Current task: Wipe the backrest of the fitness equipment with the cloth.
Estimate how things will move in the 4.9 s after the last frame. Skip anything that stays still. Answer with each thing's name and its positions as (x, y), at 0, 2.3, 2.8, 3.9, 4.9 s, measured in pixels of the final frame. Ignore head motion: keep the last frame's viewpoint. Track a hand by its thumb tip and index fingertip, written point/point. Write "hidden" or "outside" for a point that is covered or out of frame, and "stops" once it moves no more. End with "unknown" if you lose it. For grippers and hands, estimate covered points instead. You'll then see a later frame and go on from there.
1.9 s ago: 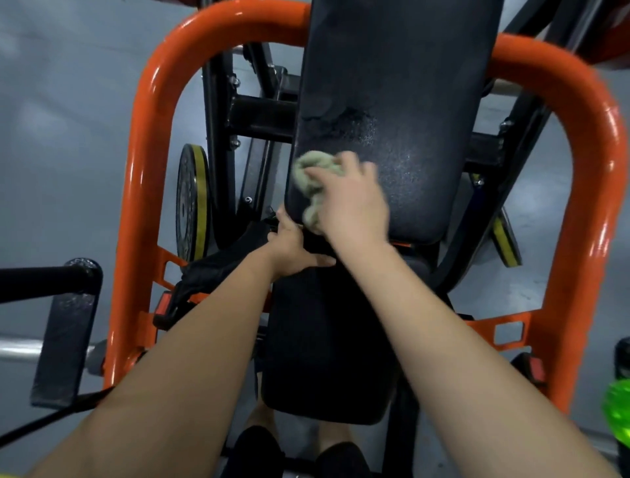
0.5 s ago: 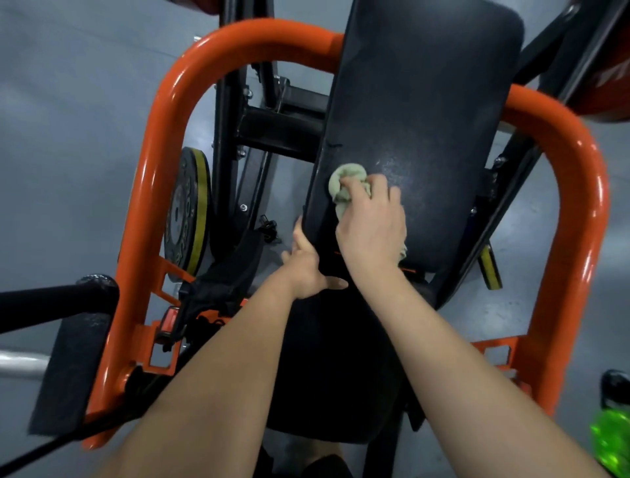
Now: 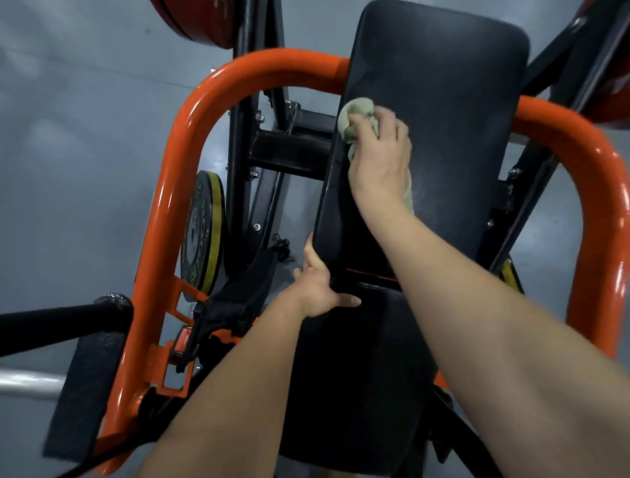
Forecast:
light green cloth: (356, 122) (357, 230) (307, 205) (356, 130) (348, 61)
left hand: (360, 300)/(303, 235) (357, 302)/(309, 236) (350, 274)/(333, 262) (316, 147)/(316, 161) (319, 139)/(322, 159)
right hand: (365, 151)/(357, 126) (361, 255)/(354, 228) (312, 230)/(305, 202) (364, 149)/(352, 126) (353, 85)/(350, 62)

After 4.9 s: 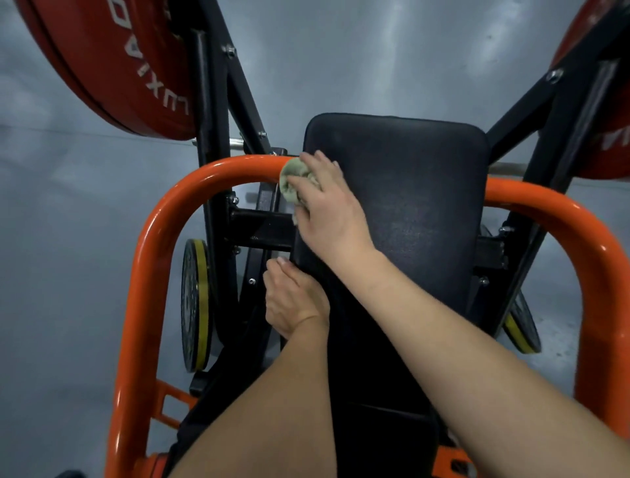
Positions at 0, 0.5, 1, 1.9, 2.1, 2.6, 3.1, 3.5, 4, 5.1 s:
light green cloth: (295, 181) (298, 198) (355, 215) (399, 296) (373, 277) (403, 302) (425, 243) (381, 357) (415, 226) (307, 109)
left hand: (275, 260)/(285, 268) (275, 261)/(283, 270) (276, 262)/(283, 269) (275, 263)/(278, 266) (273, 264)/(277, 266) (275, 263)/(278, 265) (275, 265)/(280, 267) (275, 265)/(279, 268) (275, 265)/(279, 268) (321, 109)/(311, 130)
right hand: (303, 204)/(298, 181) (306, 212)/(297, 191) (354, 216)/(365, 185) (394, 315)/(412, 281) (391, 292)/(389, 247) (404, 320)/(421, 287) (436, 252)/(446, 222) (367, 369)/(393, 334) (410, 242)/(431, 218) (302, 99)/(318, 120)

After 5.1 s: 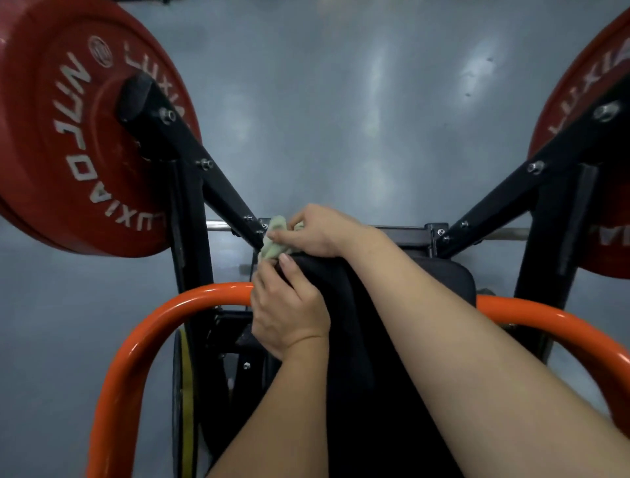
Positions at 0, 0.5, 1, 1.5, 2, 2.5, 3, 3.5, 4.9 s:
light green cloth: (276, 239) (359, 237) (336, 238) (282, 233) (368, 237) (376, 232) (391, 235) (407, 237) (286, 229)
right hand: (268, 234)/(289, 246) (354, 238)/(371, 245) (331, 237)/(347, 243) (281, 231)/(298, 238) (378, 224)/(392, 230) (377, 223)/(387, 225) (319, 228)/(322, 225) (416, 228)/(424, 231) (291, 222)/(307, 232)

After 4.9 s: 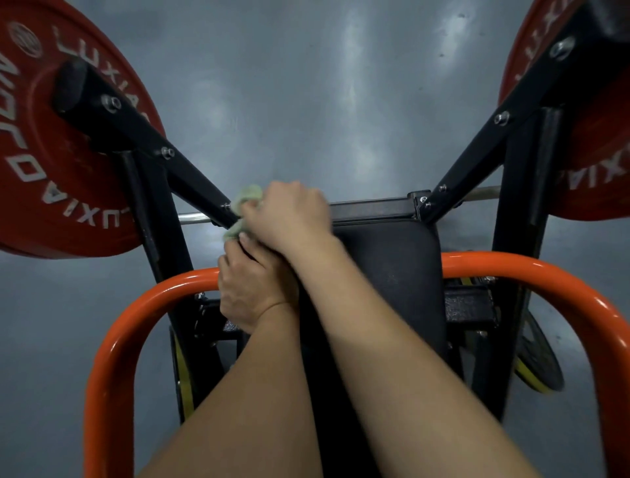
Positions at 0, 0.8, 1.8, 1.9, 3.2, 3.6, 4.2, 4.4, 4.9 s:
light green cloth: (246, 207) (315, 204) (389, 197) (387, 196) (464, 290) (453, 204) (458, 266) (454, 247) (468, 241)
left hand: (240, 236)/(238, 240) (237, 238)/(243, 246) (260, 229)/(244, 234) (291, 238)/(259, 223) (377, 266)/(346, 225) stops
right hand: (249, 199)/(270, 208) (316, 191)/(330, 199) (382, 199)/(394, 201) (387, 199)/(395, 196) (466, 296)/(454, 308) (451, 212)/(443, 213) (460, 264)/(444, 283) (460, 244)/(446, 264) (462, 240)/(455, 251)

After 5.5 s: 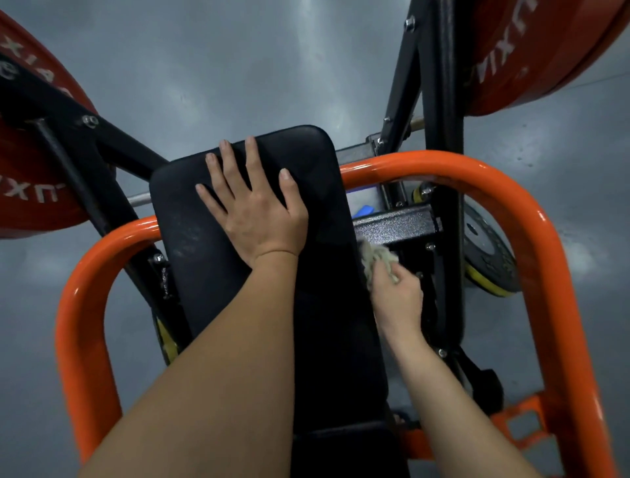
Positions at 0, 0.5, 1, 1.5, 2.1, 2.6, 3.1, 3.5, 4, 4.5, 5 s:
light green cloth: (376, 262) (394, 318) (386, 277) (351, 151) (322, 116) (319, 115) (140, 269) (127, 256) (133, 217) (119, 174) (140, 235)
left hand: (279, 173)/(244, 141) (280, 174)/(244, 141) (279, 172)/(244, 139) (278, 173)/(242, 141) (253, 174)/(242, 149) (221, 210)/(177, 193) (112, 262)/(125, 254) (101, 237)/(106, 230) (128, 214)/(141, 204) (120, 171)/(131, 169) (139, 239)/(148, 222)
right hand: (378, 263)/(370, 282) (394, 325)/(383, 336) (388, 281)/(373, 292) (350, 147)/(346, 154) (308, 115)/(328, 127) (309, 130)/(330, 131) (120, 236)/(145, 238) (177, 237)/(189, 189) (181, 236)/(186, 186) stops

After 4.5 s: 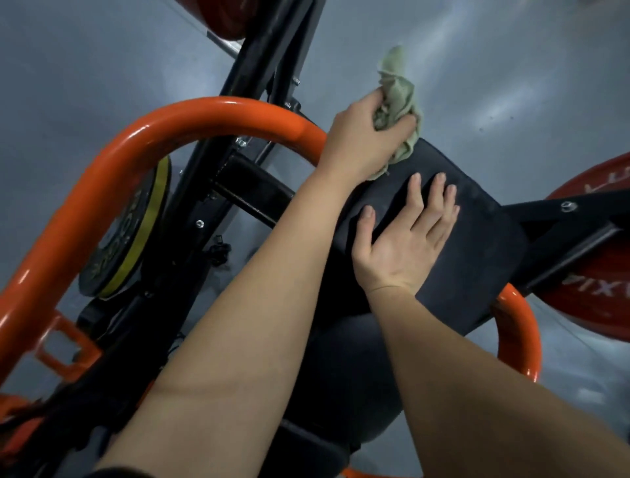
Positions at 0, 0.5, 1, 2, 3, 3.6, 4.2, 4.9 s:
light green cloth: (397, 110) (349, 169) (296, 222) (317, 211) (311, 219) (307, 221) (247, 357) (188, 447)
left hand: (412, 117)/(404, 115) (354, 177)/(360, 163) (313, 237)/(314, 229) (331, 219)/(328, 214) (327, 225)/(326, 211) (320, 217)/(321, 193) (271, 341)/(249, 314) (194, 419)/(202, 429)
right hand: (376, 205)/(425, 177) (375, 204)/(425, 177) (376, 206)/(425, 178) (375, 207)/(424, 179) (375, 207)/(426, 180) (373, 209)/(421, 180) (380, 267)/(400, 241) (310, 464)/(354, 447)

